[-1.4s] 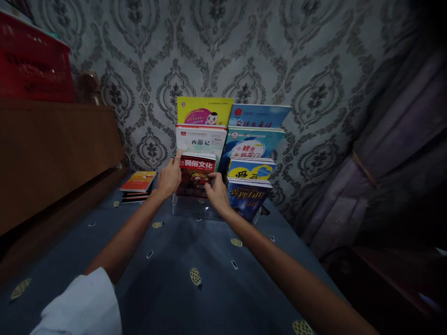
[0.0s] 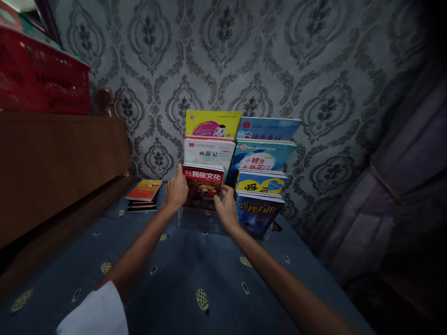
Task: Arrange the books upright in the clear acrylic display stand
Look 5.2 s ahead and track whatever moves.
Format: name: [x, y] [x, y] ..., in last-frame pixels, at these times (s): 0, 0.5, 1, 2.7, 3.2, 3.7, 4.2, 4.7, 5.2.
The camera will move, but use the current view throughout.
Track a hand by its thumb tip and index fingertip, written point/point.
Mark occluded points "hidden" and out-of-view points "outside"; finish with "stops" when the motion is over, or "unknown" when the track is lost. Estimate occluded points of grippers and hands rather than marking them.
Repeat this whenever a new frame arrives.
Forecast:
orange and yellow paperback: [144, 190] [144, 190] [144, 190] [146, 190] [145, 207] [144, 231] [149, 266] stops
stack of black-covered books: [142, 205] [142, 205] [142, 205] [142, 205] [142, 205] [142, 205] [149, 196] [148, 199] [146, 205]
left hand: [182, 177]/[180, 165] [183, 176]/[184, 172] [183, 174]/[184, 166] [154, 198]/[148, 198] unknown
right hand: [215, 195]/[220, 185] [212, 193]/[217, 180] [214, 190]/[220, 176] [214, 257]/[210, 241] [214, 257]/[207, 241] [213, 259]/[207, 244] [213, 262]/[208, 249] [215, 262]/[208, 249] [212, 260]/[206, 252]

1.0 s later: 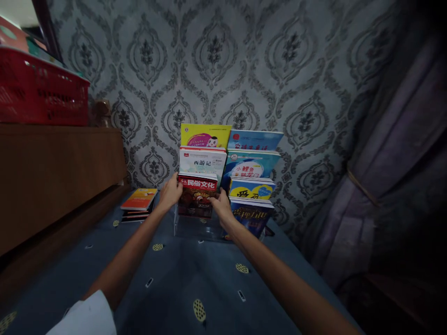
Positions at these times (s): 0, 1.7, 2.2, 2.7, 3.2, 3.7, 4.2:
orange and yellow paperback: [139, 199] [141, 198] [140, 216] [139, 241] [144, 278] stops
stack of black-covered books: [137, 215] [137, 215] [137, 215] [137, 215] [145, 204] [143, 208] [141, 213]
left hand: [178, 182]/[180, 174] [150, 206]/[143, 207] unknown
right hand: [208, 197]/[214, 184] [209, 265]/[205, 248] [209, 265]/[203, 249] [209, 267]/[203, 252] [209, 270]/[204, 257] [211, 270]/[204, 257] [207, 268]/[202, 260]

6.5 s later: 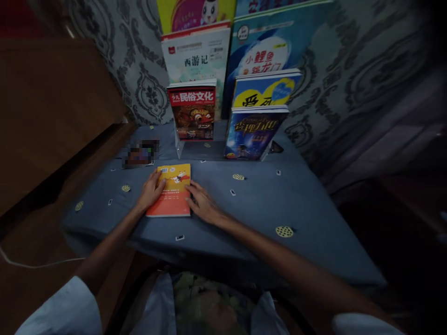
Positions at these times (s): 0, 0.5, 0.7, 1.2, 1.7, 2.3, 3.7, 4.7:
orange and yellow paperback: [170, 190] [207, 190] [209, 189] [208, 190] [208, 190] [208, 188] [207, 187] [205, 190]
left hand: [166, 180]/[164, 172] [202, 176]/[201, 168] [204, 173]/[205, 167] [205, 174]/[207, 166] [215, 176]/[219, 167] [222, 194]/[233, 189] [206, 177]/[208, 166] [197, 189]/[200, 179]
right hand: [187, 198]/[183, 186] [222, 183]/[219, 174] [211, 181]/[205, 174] [225, 176]/[220, 167] [228, 172]/[223, 161] [229, 174]/[222, 163] [223, 187]/[216, 177] [199, 239]/[196, 219]

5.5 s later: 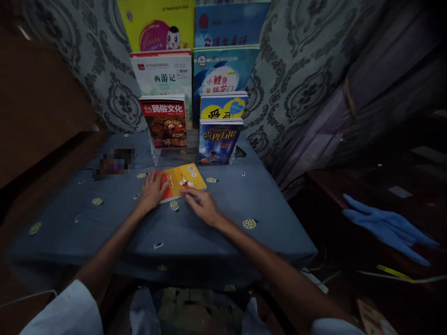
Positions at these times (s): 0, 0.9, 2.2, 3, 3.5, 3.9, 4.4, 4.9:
left hand: [168, 183]/[163, 175] [185, 190]/[185, 173] [193, 192]/[195, 179] [162, 169]/[160, 166] [165, 187]/[159, 185] [181, 191]/[177, 184] [190, 209]/[190, 189] [191, 204]/[190, 189]
right hand: [187, 195]/[179, 190] [199, 175]/[192, 171] [198, 184]/[191, 177] [196, 189]/[188, 182] [193, 184]/[188, 175] [191, 179]/[187, 170] [197, 204]/[187, 200] [201, 202]/[190, 194]

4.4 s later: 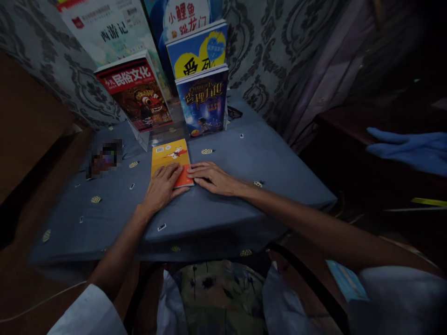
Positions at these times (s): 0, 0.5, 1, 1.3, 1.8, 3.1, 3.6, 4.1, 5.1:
orange and yellow paperback: [172, 166] [172, 166] [172, 165] [171, 168] [175, 171] [180, 173] [181, 173] [180, 173] [178, 175]
left hand: [189, 187]/[185, 168] [189, 182]/[185, 168] [176, 172]/[175, 164] [164, 161]/[158, 152] [159, 159]/[158, 157] [157, 187]/[167, 176] [178, 159]/[180, 152] [193, 156]/[199, 149] [188, 191]/[197, 185]
right hand: [194, 181]/[183, 179] [198, 178]/[184, 172] [197, 182]/[187, 180] [187, 178]/[182, 168] [184, 177]/[180, 164] [203, 166]/[187, 165] [204, 163]/[190, 161] [204, 156]/[194, 144] [189, 174]/[185, 163]

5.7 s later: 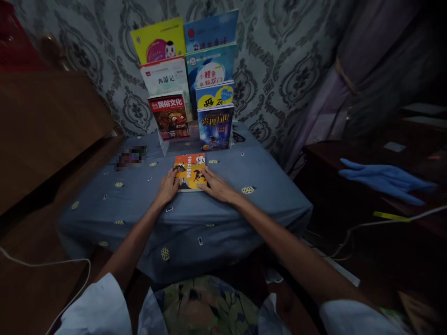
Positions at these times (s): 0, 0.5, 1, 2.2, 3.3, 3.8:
orange and yellow paperback: [190, 172] [190, 173] [190, 172] [192, 177] [168, 153] [167, 186]
left hand: [178, 178]/[179, 170] [176, 179]/[177, 169] [177, 177]/[177, 169] [181, 151]/[181, 157] [162, 155]/[160, 158] [154, 197]/[162, 187]
right hand: [197, 185]/[200, 170] [199, 187]/[199, 172] [200, 177]/[197, 171] [198, 157]/[199, 153] unknown

